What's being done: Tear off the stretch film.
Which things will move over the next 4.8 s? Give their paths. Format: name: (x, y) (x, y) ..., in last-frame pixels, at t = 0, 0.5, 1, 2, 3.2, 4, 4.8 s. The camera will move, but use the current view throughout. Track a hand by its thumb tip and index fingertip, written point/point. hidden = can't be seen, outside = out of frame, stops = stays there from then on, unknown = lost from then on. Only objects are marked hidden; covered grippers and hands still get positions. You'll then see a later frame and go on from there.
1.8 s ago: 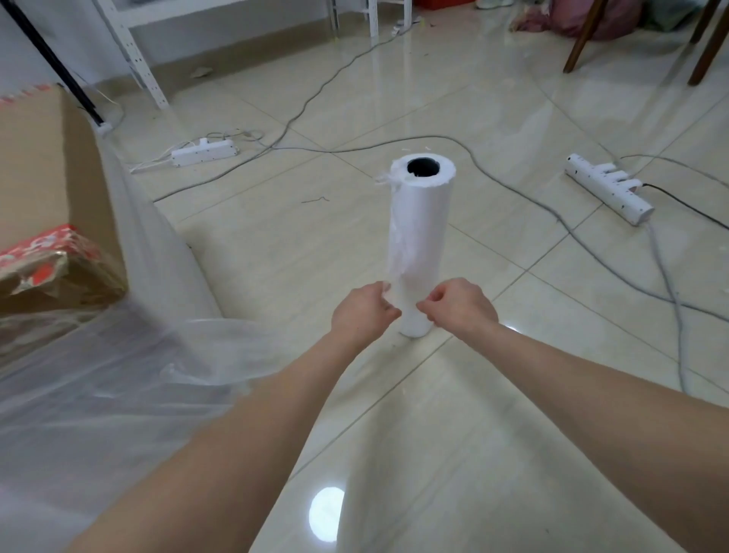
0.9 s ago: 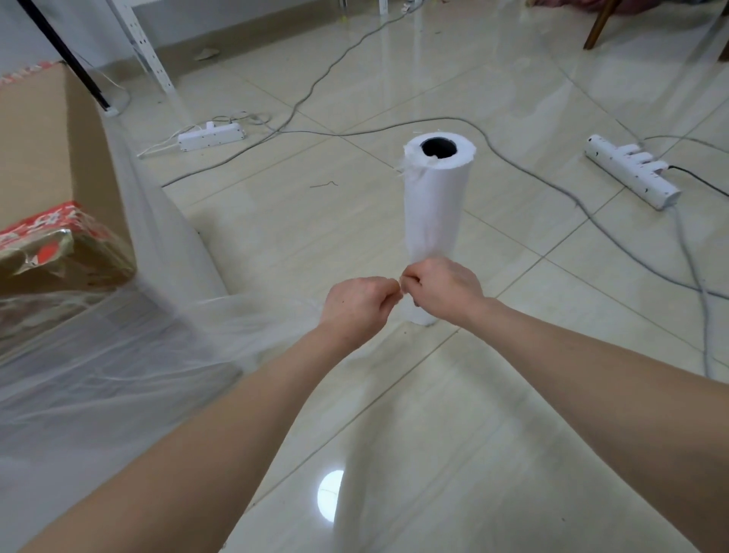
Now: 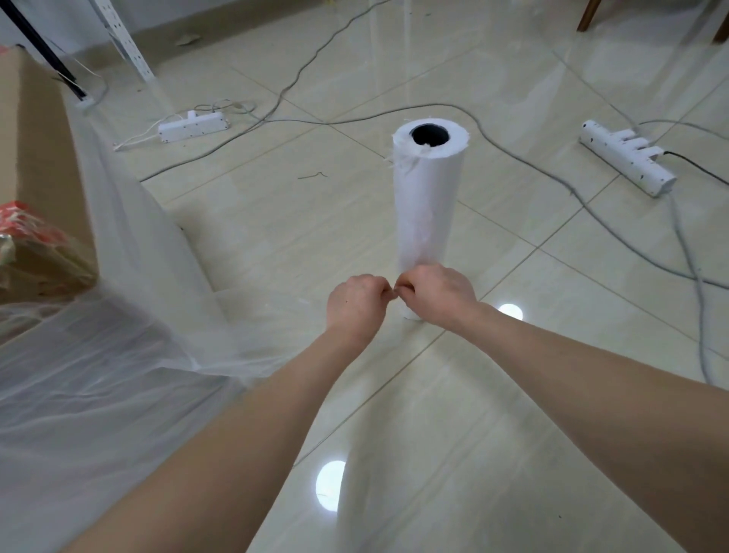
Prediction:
translucent stretch film sheet: (279, 325) (270, 340) (268, 331) (277, 343) (281, 341) (258, 354) (269, 352)
left hand: (392, 284)/(385, 289) (384, 312)/(383, 320) (387, 308)/(378, 262) (376, 327)/(378, 340) (383, 315)/(378, 324) (355, 334)/(353, 345) (366, 328)/(367, 342)
right hand: (404, 281)/(400, 296) (410, 288)/(394, 294) (405, 299)/(403, 314) (405, 302)/(399, 314) (394, 323)/(393, 336) (384, 333)/(378, 331) (375, 332)/(375, 343)

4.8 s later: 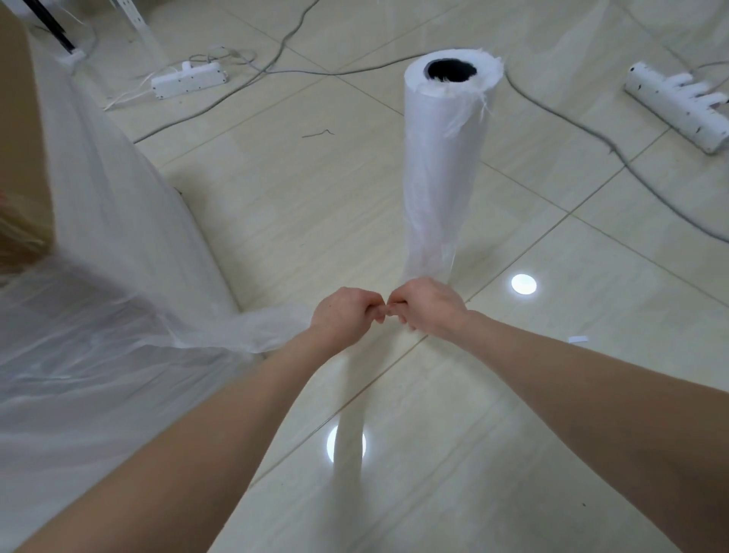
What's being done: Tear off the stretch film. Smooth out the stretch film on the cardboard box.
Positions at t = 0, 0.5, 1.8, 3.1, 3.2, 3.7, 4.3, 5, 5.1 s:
white stretch film roll: (442, 173) (442, 173) (434, 197) (409, 110) (409, 110) (409, 110) hidden hidden hidden
translucent stretch film sheet: (273, 326) (247, 336) (247, 336) (247, 336) (247, 336) (247, 336) (281, 321) (275, 260) (274, 257)
left hand: (377, 302)/(379, 317) (318, 246)/(334, 251) (429, 57)/(447, 71) (347, 5)/(347, 22) (334, 40)/(332, 55) (271, 248)/(263, 234) (244, 319)/(227, 298) (155, 240)/(170, 250) (143, 237)/(153, 248)
right hand: (388, 306)/(387, 317) (422, 318)/(419, 328) (469, 89)/(458, 111) outside/(415, 3) (369, 10)/(390, 41) (289, 243)/(279, 251) (231, 314)/(224, 320) (244, 242)/(238, 226) (239, 235)/(234, 220)

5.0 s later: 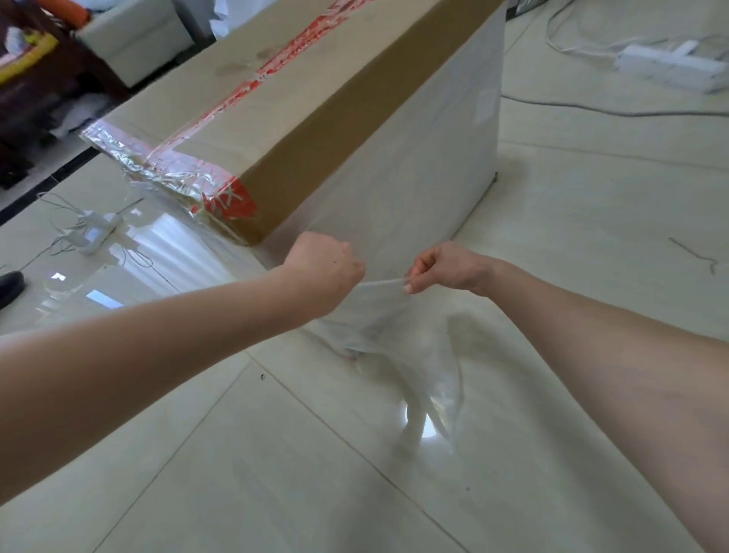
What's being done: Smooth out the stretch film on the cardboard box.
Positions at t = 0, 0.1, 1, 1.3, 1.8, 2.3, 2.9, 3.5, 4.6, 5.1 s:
translucent stretch film sheet: (393, 336) (392, 335) (405, 290) (408, 279) (402, 260) (401, 250) (402, 235) (411, 206) (405, 183) (381, 187)
left hand: (329, 261)/(341, 267) (323, 255)/(336, 256) (355, 238)/(343, 240) (349, 220)/(333, 228) (332, 205)/(324, 217) (378, 232)/(366, 201) (441, 190)/(424, 144) (446, 149)/(434, 131) (448, 145)/(468, 116) (429, 155)/(418, 136)
right hand: (405, 296)/(414, 284) (405, 291)/(413, 280) (414, 216)/(415, 206) (408, 207)/(408, 198) (426, 191)/(430, 192) (428, 172)/(430, 175) (437, 164)/(443, 157) (440, 178)/(435, 184) (427, 176)/(430, 192) (429, 202)/(429, 199)

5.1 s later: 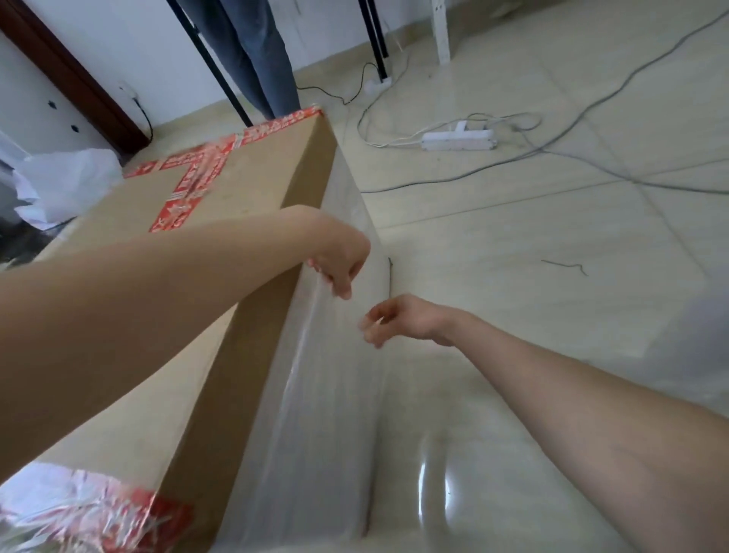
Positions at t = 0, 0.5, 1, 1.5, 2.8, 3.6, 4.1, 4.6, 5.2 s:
translucent stretch film sheet: (325, 365) (331, 366) (324, 370) (320, 365) (316, 374) (315, 385) (315, 362) (313, 375) (318, 370)
left hand: (346, 296)/(329, 287) (339, 290)/(326, 273) (337, 290)/(330, 275) (343, 278)/(333, 274) (343, 326)/(354, 286) (338, 342)/(350, 311) (345, 298)/(353, 265) (343, 316)/(356, 285) (353, 294)/(361, 258)
right hand: (367, 338)/(364, 333) (383, 341)/(386, 338) (381, 338)/(380, 340) (375, 333)/(382, 335) (365, 318)/(378, 317) (340, 330)/(355, 318) (357, 299)/(369, 294) (362, 335)/(376, 332) (380, 304)/(394, 308)

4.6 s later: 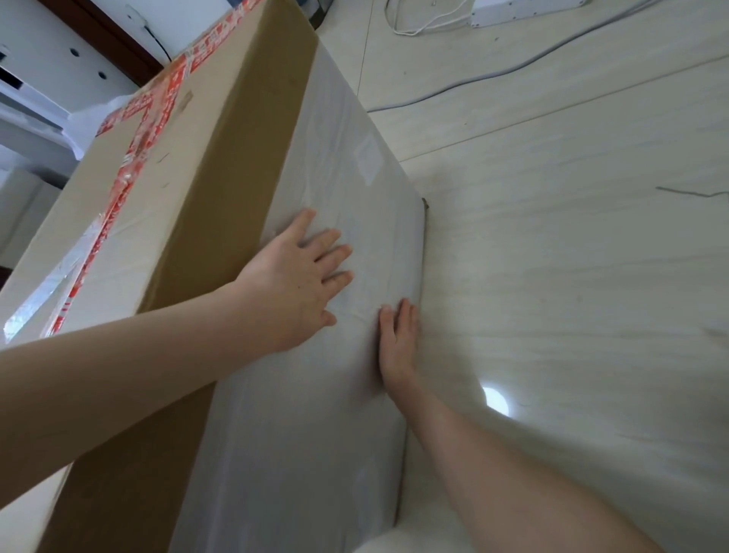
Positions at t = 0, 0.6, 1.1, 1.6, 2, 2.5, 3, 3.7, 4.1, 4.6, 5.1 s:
left hand: (339, 311)/(359, 261) (349, 282)/(362, 225) (347, 332)/(364, 282) (352, 288)/(370, 227) (339, 305)/(348, 238) (334, 303)/(343, 236) (366, 319)/(374, 256) (359, 314)/(364, 253) (348, 309)/(359, 245) (337, 307)/(350, 244) (349, 281)/(353, 210)
right hand: (385, 308)/(406, 300) (406, 268)/(428, 269) (368, 281)/(389, 266) (395, 260)/(420, 249) (343, 275)/(373, 255) (343, 274)/(371, 254) (395, 285)/(415, 276) (392, 280)/(409, 275) (373, 276)/(398, 263) (356, 272)/(385, 257) (364, 259)/(393, 241)

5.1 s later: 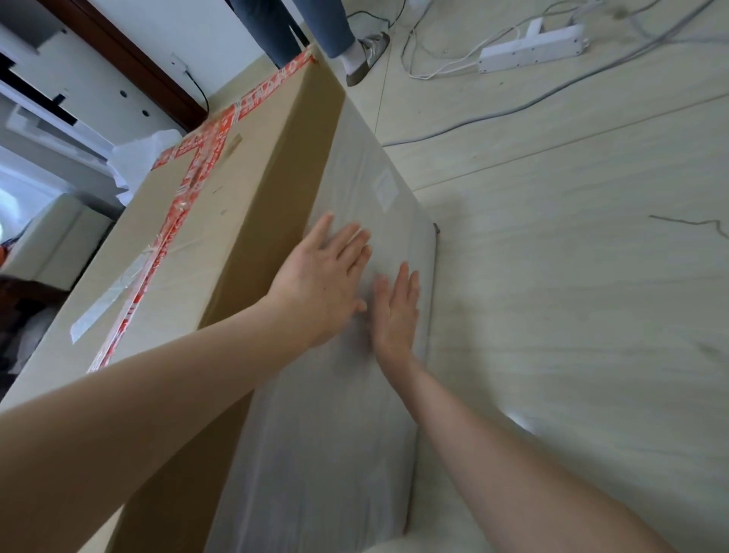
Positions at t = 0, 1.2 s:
left hand: (368, 294)/(371, 234) (366, 277)/(375, 222)

